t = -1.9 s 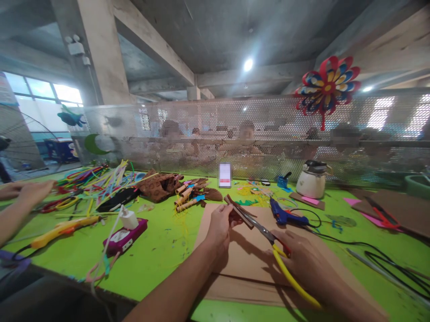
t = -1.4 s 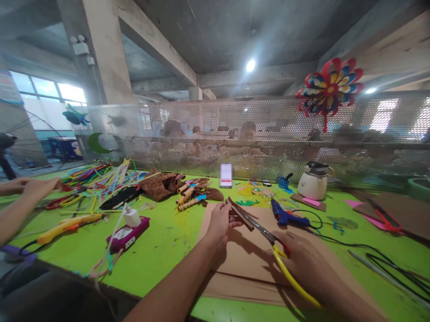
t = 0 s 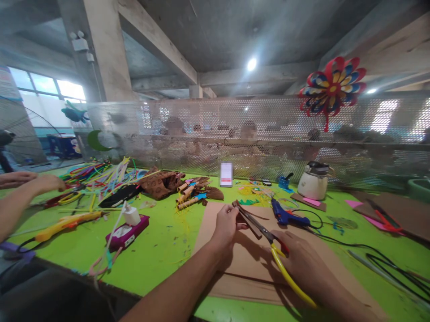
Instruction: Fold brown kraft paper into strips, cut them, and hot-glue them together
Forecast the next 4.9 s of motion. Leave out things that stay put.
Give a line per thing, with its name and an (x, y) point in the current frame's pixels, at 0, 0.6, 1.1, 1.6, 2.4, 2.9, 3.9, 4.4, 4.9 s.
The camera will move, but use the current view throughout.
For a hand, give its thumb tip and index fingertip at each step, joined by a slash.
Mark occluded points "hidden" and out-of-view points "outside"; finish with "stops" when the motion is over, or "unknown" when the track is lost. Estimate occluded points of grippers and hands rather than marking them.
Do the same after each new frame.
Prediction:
scissors with yellow and red handles: (271, 238) (271, 237) (270, 238) (271, 239) (291, 215) (330, 215) (398, 216) (409, 225) outside
left hand: (240, 207)/(238, 212) (241, 208)/(239, 213) (243, 209)/(240, 214) (244, 211)/(240, 214) (245, 211)/(243, 214) (256, 219)/(250, 215) (249, 213)/(249, 213) (248, 213)/(249, 217) (252, 211)/(256, 216)
right hand: (276, 249)/(269, 240) (275, 249)/(268, 239) (274, 249)/(267, 241) (274, 250)/(267, 240) (290, 222)/(291, 217) unknown

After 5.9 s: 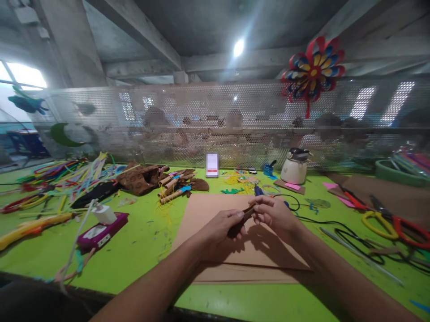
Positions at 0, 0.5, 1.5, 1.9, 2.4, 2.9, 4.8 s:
folded brown kraft paper strip: (242, 221) (240, 214) (237, 199) (233, 200) (235, 209) (231, 220) (227, 218)
left hand: (245, 214)/(249, 228) (236, 213)/(238, 220) (233, 203)/(234, 203) (236, 206)/(238, 203) (233, 205)/(237, 204) (234, 210)/(238, 212) (236, 202)/(238, 207)
right hand: (252, 207)/(252, 205) (255, 202)/(249, 198) (250, 210)/(249, 207) (243, 218)/(243, 216) (237, 228)/(237, 227) (247, 216)/(250, 224) unknown

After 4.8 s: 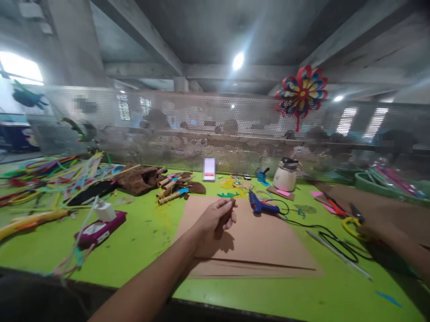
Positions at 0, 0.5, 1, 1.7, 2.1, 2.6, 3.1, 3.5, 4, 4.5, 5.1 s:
folded brown kraft paper strip: (225, 217) (223, 216) (218, 209) (226, 208) (227, 209) (227, 212) (228, 214) (229, 214) (231, 208) (224, 216) (221, 207)
scissors with yellow and red handles: hidden hidden (270, 207) (264, 213) (265, 215) (264, 217) (264, 218) (267, 217) (271, 204) (267, 211) (264, 210)
left hand: (234, 202)/(235, 208) (232, 200)/(233, 205) (226, 194)/(230, 199) (236, 203)/(237, 209) (238, 204)/(236, 216) (238, 206)/(236, 217) (239, 208)/(238, 221) (239, 209)/(240, 219) (236, 205)/(241, 205) (234, 203)/(238, 206) (231, 204)/(235, 201)

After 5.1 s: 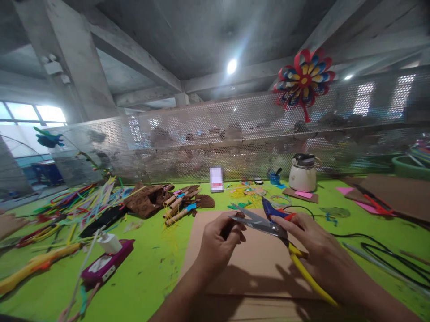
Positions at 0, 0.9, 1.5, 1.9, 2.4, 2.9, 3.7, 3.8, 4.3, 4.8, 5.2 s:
scissors with yellow and red handles: (281, 233) (277, 236) (276, 238) (276, 238) (278, 236) (281, 235) (282, 236) (283, 237) (285, 240) stops
left hand: (240, 224)/(244, 220) (237, 219)/(242, 222) (236, 216)/(243, 218) (232, 214)/(242, 221) (236, 216)/(240, 226) (242, 223)/(248, 225) (244, 225)/(250, 225) (246, 227)/(252, 225) (248, 228)/(253, 231) (248, 229)/(253, 231) (248, 230)/(252, 234)
right hand: (299, 249)/(274, 219) (277, 250)/(268, 240) (276, 252)/(268, 243) (275, 251)/(267, 243) (284, 252)/(267, 229) (301, 256)/(272, 223) (300, 257)/(272, 224) (299, 256)/(272, 225) (302, 258)/(272, 226) (304, 259)/(273, 229) (302, 262)/(274, 233)

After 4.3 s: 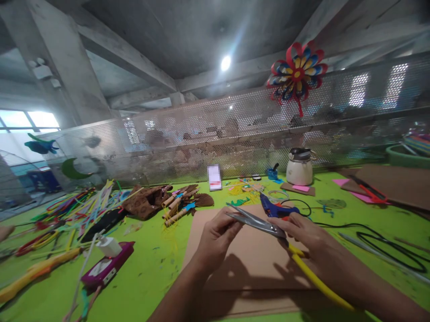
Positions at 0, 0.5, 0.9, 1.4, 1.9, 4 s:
folded brown kraft paper strip: (228, 226) (227, 227) (227, 226) (228, 225) (236, 232) (230, 230)
left hand: (243, 224)/(249, 227) (243, 226)/(249, 227) (243, 226)/(248, 230) (244, 226)/(247, 232) (251, 231)/(257, 231) (238, 223)/(237, 216)
right hand: (298, 250)/(268, 221) (300, 252)/(269, 224) (298, 255)/(270, 228) (296, 251)/(271, 231) (293, 249)/(272, 236) unknown

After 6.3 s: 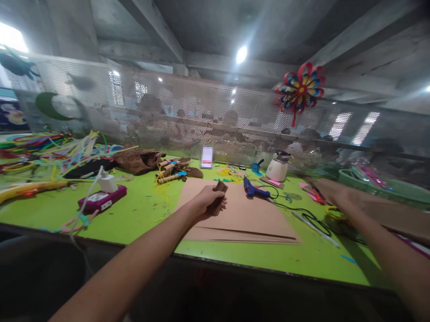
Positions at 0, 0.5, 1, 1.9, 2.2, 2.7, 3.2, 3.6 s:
folded brown kraft paper strip: (218, 198) (214, 196) (215, 194) (212, 192) (213, 187) (220, 191) (219, 187) (218, 187)
thin yellow string: hidden hidden hidden (227, 170) (224, 176) (220, 186) (220, 193) (220, 192)
left hand: (224, 195)/(224, 193) (222, 189)/(220, 190) (219, 187)/(220, 187) (217, 185)/(219, 186) (219, 179)/(222, 185) (228, 185)/(230, 187) (226, 181)/(224, 183) (227, 183)/(225, 185)

